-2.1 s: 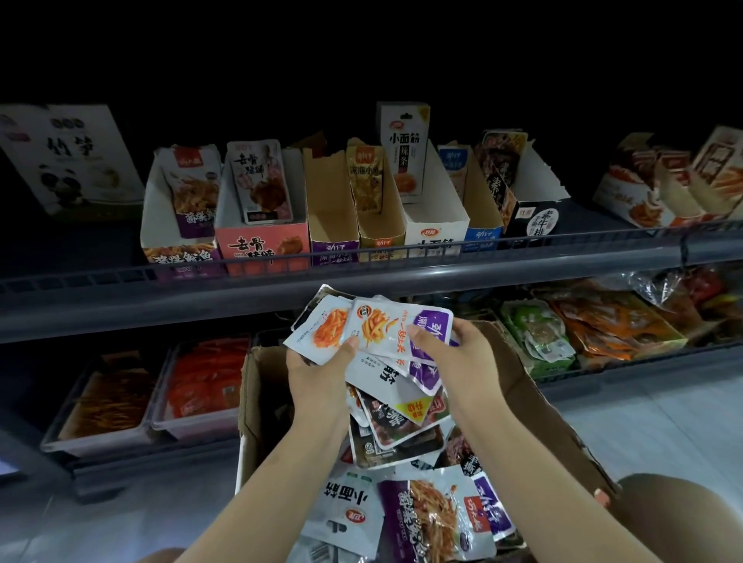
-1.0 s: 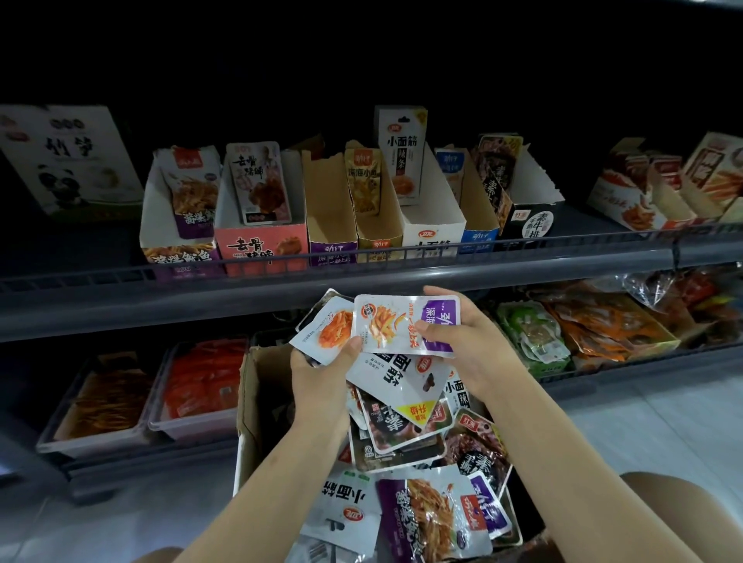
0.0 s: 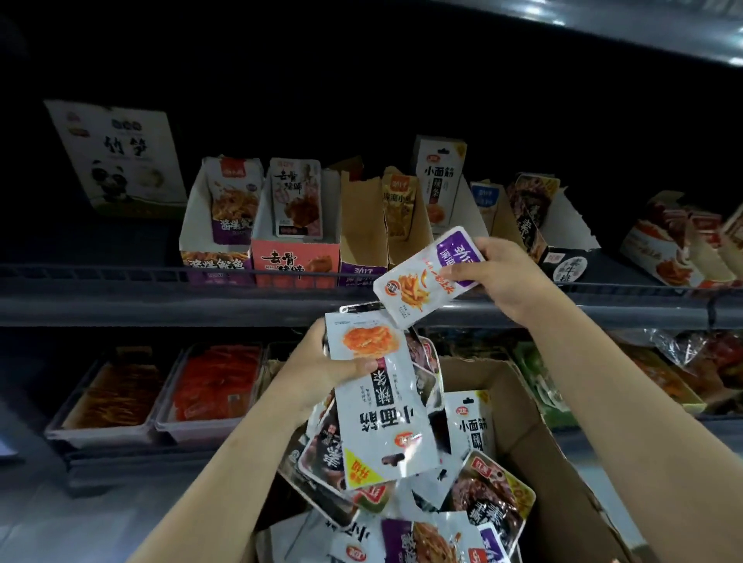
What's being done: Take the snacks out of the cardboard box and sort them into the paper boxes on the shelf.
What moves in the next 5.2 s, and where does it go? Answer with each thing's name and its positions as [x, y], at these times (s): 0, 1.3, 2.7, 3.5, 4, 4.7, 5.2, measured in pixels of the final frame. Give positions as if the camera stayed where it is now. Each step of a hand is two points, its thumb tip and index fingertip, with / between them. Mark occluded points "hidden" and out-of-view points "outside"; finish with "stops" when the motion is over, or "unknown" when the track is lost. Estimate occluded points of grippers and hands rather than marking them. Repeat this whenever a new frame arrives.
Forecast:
small white and purple fish snack packet: [428, 276] [363, 233] [362, 211] [358, 207] [357, 197] stops
white spicy gluten strip packet: [378, 395] [359, 353] [357, 339] [355, 342] [366, 343] [440, 308] [475, 323]
small white and purple fish snack packet: hidden hidden hidden hidden hidden [364, 328] [374, 313]
bunch of dark vegetarian steak packets: [329, 455] [303, 395] [300, 380] [299, 385] [332, 403] [404, 389] [391, 374]
left hand: [378, 366]/[359, 326] [363, 327]/[349, 275] [358, 315]/[343, 265] [354, 317]/[339, 268] [356, 319]/[341, 293] [405, 327]/[397, 319] [405, 324]/[389, 309]
right hand: [438, 273]/[440, 256] [362, 222]/[358, 185] [369, 177]/[356, 168] [362, 177]/[354, 163] [365, 324]/[384, 291] [447, 314]/[476, 300] [492, 359]/[498, 313]

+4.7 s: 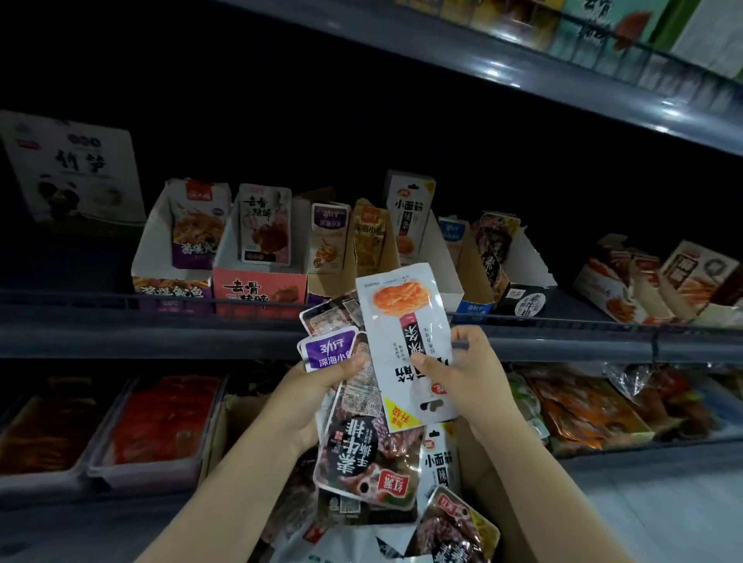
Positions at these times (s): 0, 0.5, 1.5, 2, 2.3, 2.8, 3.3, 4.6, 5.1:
white spicy gluten strip packet: [407, 346] [442, 362] [452, 233] [444, 214] [441, 215] [429, 235] [418, 229] [411, 216] [410, 216]
small white and purple fish snack packet: [330, 366] [340, 350] [359, 290] [350, 267] [353, 256] [347, 257] [335, 250] [335, 256] [303, 301]
bunch of dark vegetarian steak packets: [369, 432] [355, 416] [373, 358] [349, 342] [346, 329] [349, 326] [346, 320] [348, 320] [350, 354]
left hand: [371, 366]/[364, 356] [372, 362]/[356, 346] [396, 313]/[366, 285] [377, 297]/[361, 267] [378, 284]/[355, 216] [372, 274]/[352, 200] [361, 262]/[335, 205] [363, 266]/[332, 207] [346, 299]/[274, 245]
right hand: [414, 352]/[443, 339] [458, 399]/[464, 352] [469, 205]/[482, 189] [448, 174]/[450, 158] [456, 172]/[457, 166] [435, 191]/[434, 185] [433, 202]/[427, 186] [404, 215]/[407, 199] [362, 311]/[369, 284]

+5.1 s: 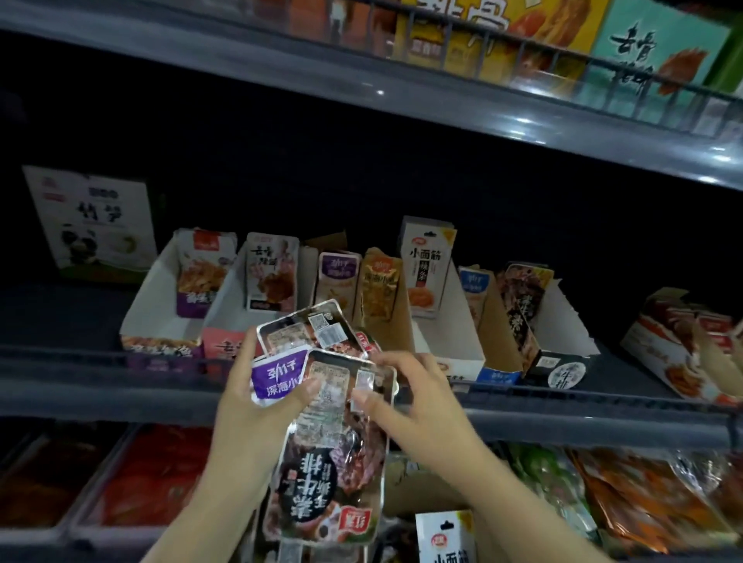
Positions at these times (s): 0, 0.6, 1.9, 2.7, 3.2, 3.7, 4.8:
small white and purple fish snack packet: [282, 378] [291, 447] [309, 479] [307, 480] [313, 477] [309, 483] [303, 501]
bunch of dark vegetarian steak packets: [332, 447] [366, 441] [412, 485] [456, 400] [356, 494] [364, 422] [383, 399]
left hand: [331, 380]/[258, 310] [318, 396]/[264, 326] [340, 427]/[316, 357] [329, 429]/[302, 364] [334, 425]/[302, 362] [328, 418]/[300, 356] [331, 453]/[319, 378]
right hand: [349, 395]/[364, 355] [370, 436]/[389, 419] [411, 467]/[418, 449] [456, 415]/[463, 398] [360, 414]/[363, 395] [338, 442]/[338, 408] [407, 413]/[417, 399]

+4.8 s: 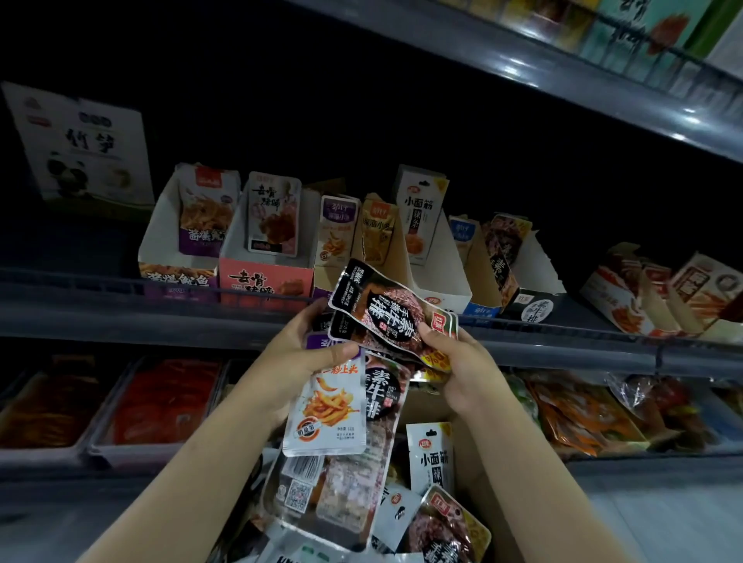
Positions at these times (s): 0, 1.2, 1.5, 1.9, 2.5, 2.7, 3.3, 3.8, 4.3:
small white and purple fish snack packet: [329, 397] [308, 342] [361, 387] [379, 419] [326, 393] [335, 393] [353, 395] [337, 398] [329, 386]
bunch of dark vegetarian steak packets: [392, 319] [424, 373] [427, 358] [416, 354] [425, 369] [418, 359] [426, 333] [382, 342] [379, 339]
left hand: [355, 356]/[334, 303] [326, 302]/[245, 233] [369, 338]/[295, 273] [404, 370]/[349, 293] [339, 338]/[327, 297] [337, 339]/[320, 305] [328, 358]/[335, 356] [344, 337]/[363, 355] [340, 318]/[369, 329]
right hand: [413, 330]/[418, 322] [440, 369]/[453, 362] [420, 358]/[428, 352] [420, 355]/[415, 351] [467, 367]/[456, 362] [452, 365]/[442, 362] [467, 358]/[470, 345] [419, 371]/[422, 352] [381, 365]/[417, 326]

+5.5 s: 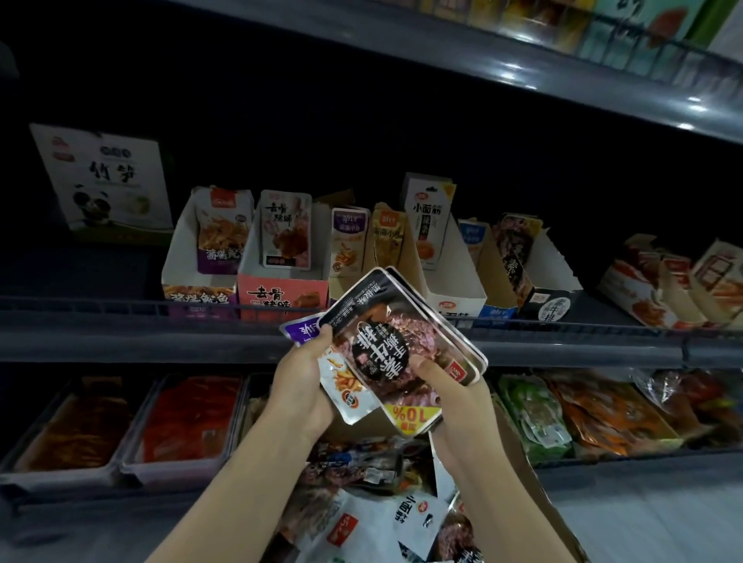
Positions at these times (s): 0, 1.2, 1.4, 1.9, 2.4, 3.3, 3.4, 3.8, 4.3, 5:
small white and purple fish snack packet: [336, 371] [476, 363] [508, 335] [536, 298] [519, 310] [521, 308] [520, 308] [524, 307] [504, 308] [418, 294]
bunch of dark vegetarian steak packets: [399, 348] [571, 331] [608, 288] [596, 227] [540, 254] [520, 245] [520, 244] [522, 241] [526, 250] [526, 250]
left hand: [337, 328]/[351, 331] [514, 336]/[506, 323] [542, 302]/[529, 300] [564, 267]/[568, 278] [541, 289]/[544, 290] [541, 287]/[545, 284] [540, 286]/[542, 283] [545, 285]/[551, 284] [527, 283]/[526, 286] [415, 268]/[412, 251]
right hand: [406, 364]/[418, 337] [589, 330]/[590, 310] [623, 282]/[629, 264] [598, 224]/[632, 182] [534, 258]/[524, 229] [522, 256]/[509, 206] [522, 256]/[511, 204] [517, 257]/[523, 206] [557, 254]/[538, 263] [439, 300]/[440, 294]

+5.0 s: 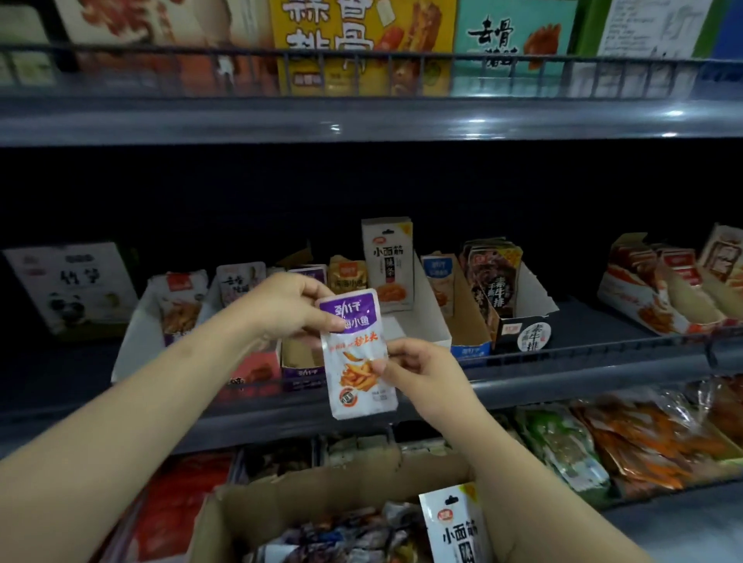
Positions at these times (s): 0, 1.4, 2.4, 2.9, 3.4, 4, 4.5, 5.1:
small white and purple fish snack packet: [355, 354] [310, 300] stops
left hand: [343, 329]/[338, 312] [299, 278]/[300, 266] [318, 423]/[328, 397] outside/[353, 552] outside outside outside outside
right hand: [370, 361]/[368, 355] [334, 387]/[322, 364] [382, 515]/[362, 468] outside outside outside outside outside

